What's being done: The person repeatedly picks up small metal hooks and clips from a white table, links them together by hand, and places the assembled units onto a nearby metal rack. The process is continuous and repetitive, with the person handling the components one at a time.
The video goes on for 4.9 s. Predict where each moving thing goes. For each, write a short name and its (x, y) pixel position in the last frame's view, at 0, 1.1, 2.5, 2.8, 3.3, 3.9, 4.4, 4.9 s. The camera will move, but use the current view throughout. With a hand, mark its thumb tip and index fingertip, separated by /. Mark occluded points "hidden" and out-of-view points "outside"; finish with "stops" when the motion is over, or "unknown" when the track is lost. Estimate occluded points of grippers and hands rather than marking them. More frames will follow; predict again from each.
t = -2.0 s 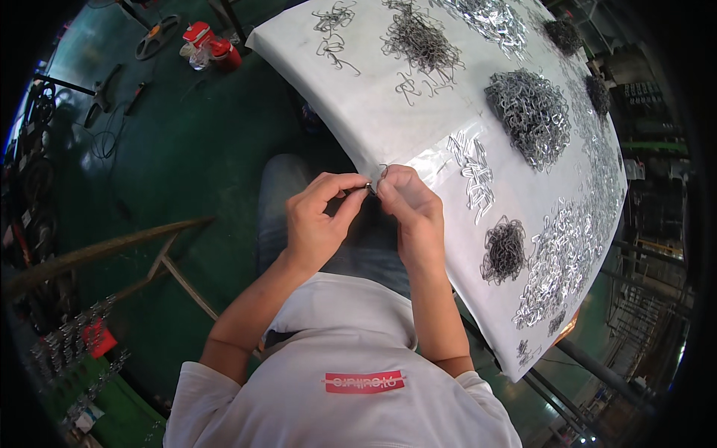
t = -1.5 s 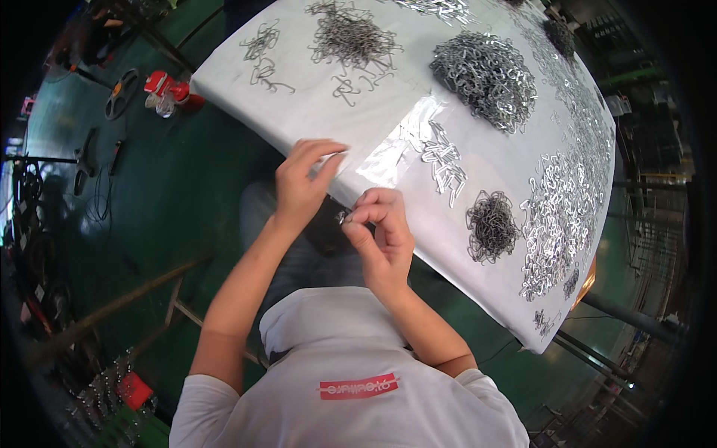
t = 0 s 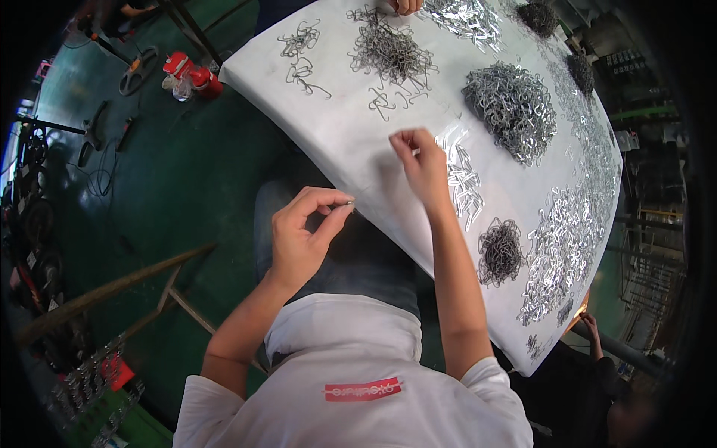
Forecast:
chain of linked metal hooks and clips: (351, 203) (374, 223) (374, 239) (374, 227) (378, 224) (370, 221) (359, 231) (372, 232)
dark wire hook: hidden hidden hidden hidden hidden hidden (377, 113) (400, 201)
flat silver clip: hidden hidden (415, 157) (375, 192) (381, 214) hidden hidden hidden
left hand: (344, 209)/(346, 199) (367, 228)/(369, 217) (409, 158)/(415, 150) (371, 193)/(374, 180) (374, 216)/(375, 206) (364, 226)/(366, 217) (355, 238)/(355, 230) (363, 237)/(367, 229)
right hand: (394, 142)/(395, 141) (390, 227)/(391, 226) (372, 253)/(378, 249) (373, 244)/(382, 241) (377, 240)/(382, 235) (376, 238)/(384, 224) (379, 119)/(387, 118) (400, 217)/(412, 200)

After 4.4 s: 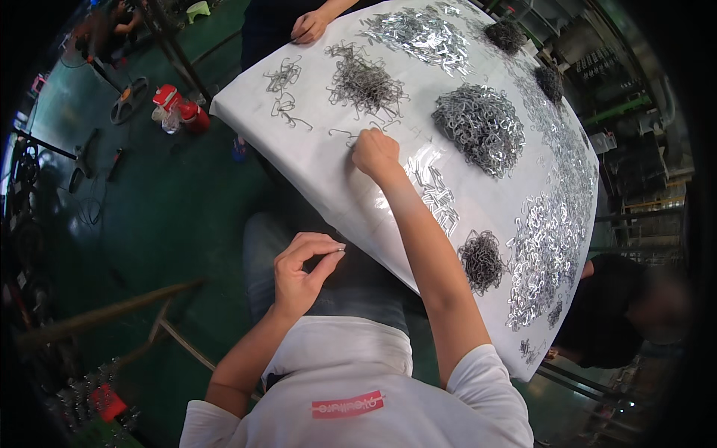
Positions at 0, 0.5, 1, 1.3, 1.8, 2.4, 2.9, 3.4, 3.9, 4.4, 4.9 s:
chain of linked metal hooks and clips: (342, 249) (354, 249) (370, 255) (366, 256) (366, 261) (347, 255) (343, 243) (343, 243) (327, 238) (313, 234) (330, 229)
dark wire hook: (355, 142) (378, 219) (380, 246) hidden hidden hidden hidden hidden hidden hidden hidden
dark wire hook: hidden (360, 139) (360, 139) (360, 139) (360, 139) (360, 139) (360, 139) (360, 139) (360, 139) (360, 139) (354, 181)
flat silver clip: hidden hidden hidden hidden (393, 174) (372, 175) (348, 207) (345, 226) hidden hidden hidden
left hand: (339, 255)/(339, 248) (346, 254)/(349, 246) (362, 262)/(365, 249) (384, 185)/(381, 175) (393, 182)/(391, 176) (371, 177)/(368, 170) (346, 198)/(345, 197) (339, 231)/(339, 226) (323, 242)/(323, 235) (311, 242)/(308, 233) (328, 236)/(324, 227)
right hand: (357, 148)/(364, 146) (379, 234)/(389, 217) (382, 253)/(398, 249) (381, 267)/(399, 265) (373, 267)/(389, 265) (358, 260)/(369, 259) (351, 246)/(360, 245) (346, 245)/(356, 246) (356, 243)/(358, 215) (371, 133)/(372, 133) (357, 191)/(366, 179)

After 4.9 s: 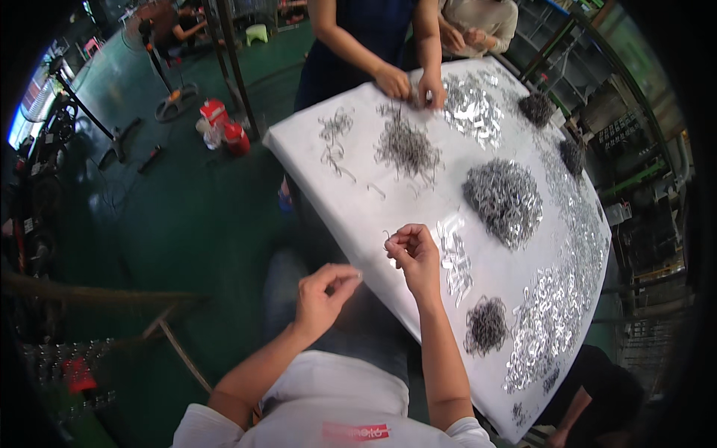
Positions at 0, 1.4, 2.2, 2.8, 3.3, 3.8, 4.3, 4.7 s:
chain of linked metal hooks and clips: (360, 276) (379, 311) (361, 276) (356, 279) (360, 289) (368, 288) (376, 297) (377, 296)
dark wire hook: hidden hidden hidden hidden hidden (403, 251) (382, 297) hidden
left hand: (356, 281)/(354, 273) (401, 246)/(407, 239) (357, 279)/(357, 272) (353, 284)/(354, 276) (355, 292)/(356, 285) (365, 293)/(364, 286) (368, 299)/(372, 290) (368, 296)/(371, 281)
right hand: (388, 246)/(397, 236) (385, 315)/(399, 312) (383, 282)/(392, 271) (430, 198)/(424, 193) (409, 186)/(412, 184) (401, 256)/(399, 256) (385, 297)/(385, 298) (383, 300)/(383, 297)

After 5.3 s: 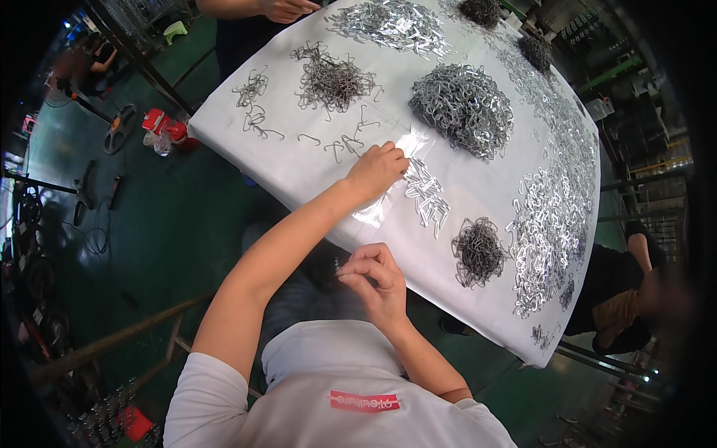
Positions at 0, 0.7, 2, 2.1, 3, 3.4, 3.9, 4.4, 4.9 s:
chain of linked metal hooks and clips: (337, 268) (336, 254) (329, 258) (330, 257) (348, 255) (356, 258) (364, 274) (352, 272) (335, 258)
dark wire hook: hidden hidden (359, 148) (365, 151) (372, 239) hidden hidden hidden hidden
flat silver clip: (407, 165) (336, 242) hidden hidden hidden hidden hidden hidden hidden
flat silver clip: hidden hidden hidden hidden hidden hidden (418, 174) (365, 184) (342, 231)
left hand: (400, 175)/(399, 172) (329, 247)/(328, 238) (326, 262)/(324, 255) (326, 261)/(325, 255) (344, 261)/(343, 251) (348, 265)/(348, 251) (416, 184)/(417, 179) (364, 192)/(359, 186) (337, 238)/(339, 230)
right hand: (341, 277)/(341, 272) (335, 259)/(339, 252) (364, 150)/(367, 147) (370, 152)/(372, 148) (371, 250)/(369, 249) (365, 259)/(367, 257) (369, 282)/(374, 279) (356, 278)/(360, 274) (344, 261)/(348, 256)

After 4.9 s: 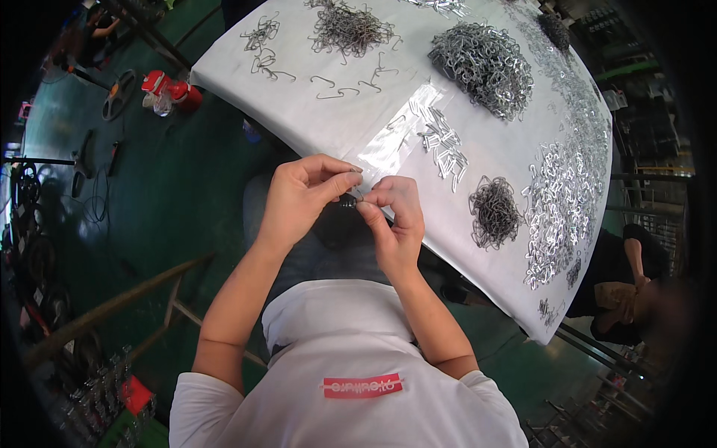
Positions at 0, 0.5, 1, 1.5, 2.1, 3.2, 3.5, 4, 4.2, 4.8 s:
chain of linked metal hooks and clips: (350, 202) (347, 183) (348, 187) (343, 189) (350, 210) (358, 191) (342, 188) (338, 193) (339, 194) (347, 185)
dark wire hook: hidden hidden (376, 125) (353, 180) hidden hidden hidden hidden hidden hidden
dark wire hook: (370, 86) (370, 86) (370, 86) (370, 86) (370, 86) (370, 86) (370, 86) (367, 101) (363, 137) (345, 175)
left hand: (354, 179)/(355, 171) (344, 191)/(342, 182) (340, 194)/(343, 185) (337, 197)/(339, 182) (405, 150)/(412, 141) (351, 195)/(352, 182) (339, 196)/(341, 183) (335, 200)/(337, 187) (335, 201)/(338, 188) (336, 195)/(339, 171)
right hand: (359, 206)/(363, 200) (392, 142)/(395, 143) (378, 133)/(381, 133) (358, 186)/(358, 187) (355, 216)/(357, 211) (355, 207)/(361, 201) (382, 149)/(383, 143) (372, 110)/(375, 108) (367, 154)/(367, 153) (350, 191)/(356, 184)

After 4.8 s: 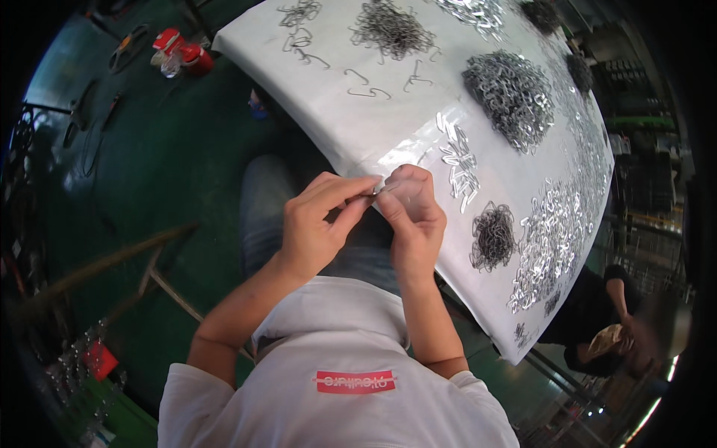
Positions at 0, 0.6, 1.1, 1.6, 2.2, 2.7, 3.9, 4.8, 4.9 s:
chain of linked metal hooks and clips: (374, 193) (381, 226) (380, 215) (385, 199) (361, 191) (365, 195) (363, 229) (377, 200) (379, 194)
dark wire hook: (409, 82) (409, 82) (409, 82) (409, 82) (414, 73) (396, 131) hidden hidden hidden
flat silver clip: hidden (450, 141) (396, 170) (389, 189) hidden hidden hidden hidden hidden
flat silver clip: hidden hidden hidden hidden hidden hidden (451, 157) (398, 171) (399, 167)
left hand: (359, 200)/(370, 177) (444, 153)/(442, 150) (390, 172)/(391, 165) (378, 197)/(381, 186) (356, 200)/(358, 190) (357, 203)/(359, 193) (446, 166)/(443, 159) (396, 175)/(398, 165) (396, 173)/(400, 161)
right hand: (376, 200)/(384, 194) (384, 236)/(392, 230) (383, 228)/(394, 222) (374, 209)/(384, 203) (419, 74)/(425, 75) (400, 141)/(396, 143) (363, 232)/(368, 226) (383, 203)/(393, 196) (383, 197)/(393, 190)

